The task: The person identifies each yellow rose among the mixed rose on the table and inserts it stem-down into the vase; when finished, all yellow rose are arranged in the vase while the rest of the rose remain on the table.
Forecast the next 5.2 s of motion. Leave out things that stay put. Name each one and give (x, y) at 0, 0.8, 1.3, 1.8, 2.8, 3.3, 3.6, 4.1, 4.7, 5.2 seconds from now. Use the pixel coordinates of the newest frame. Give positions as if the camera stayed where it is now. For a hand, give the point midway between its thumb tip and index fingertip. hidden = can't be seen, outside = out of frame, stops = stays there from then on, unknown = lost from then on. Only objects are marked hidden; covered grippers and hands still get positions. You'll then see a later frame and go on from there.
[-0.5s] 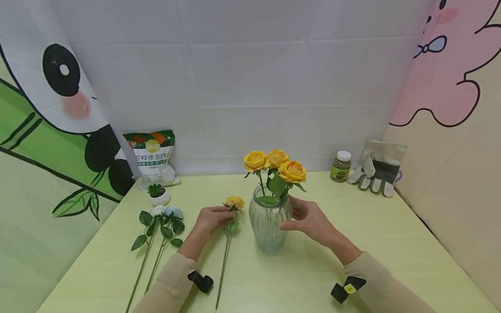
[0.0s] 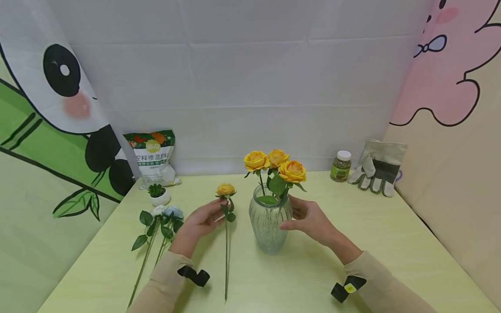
yellow rose: (227, 213) (220, 200) (214, 191) (198, 175) (184, 151) (187, 152) (198, 155) (220, 162) (235, 161) (251, 168)
left hand: (220, 201) (209, 188) (203, 178) (180, 168) (165, 146) (168, 146) (180, 149) (204, 157) (222, 157) (240, 163)

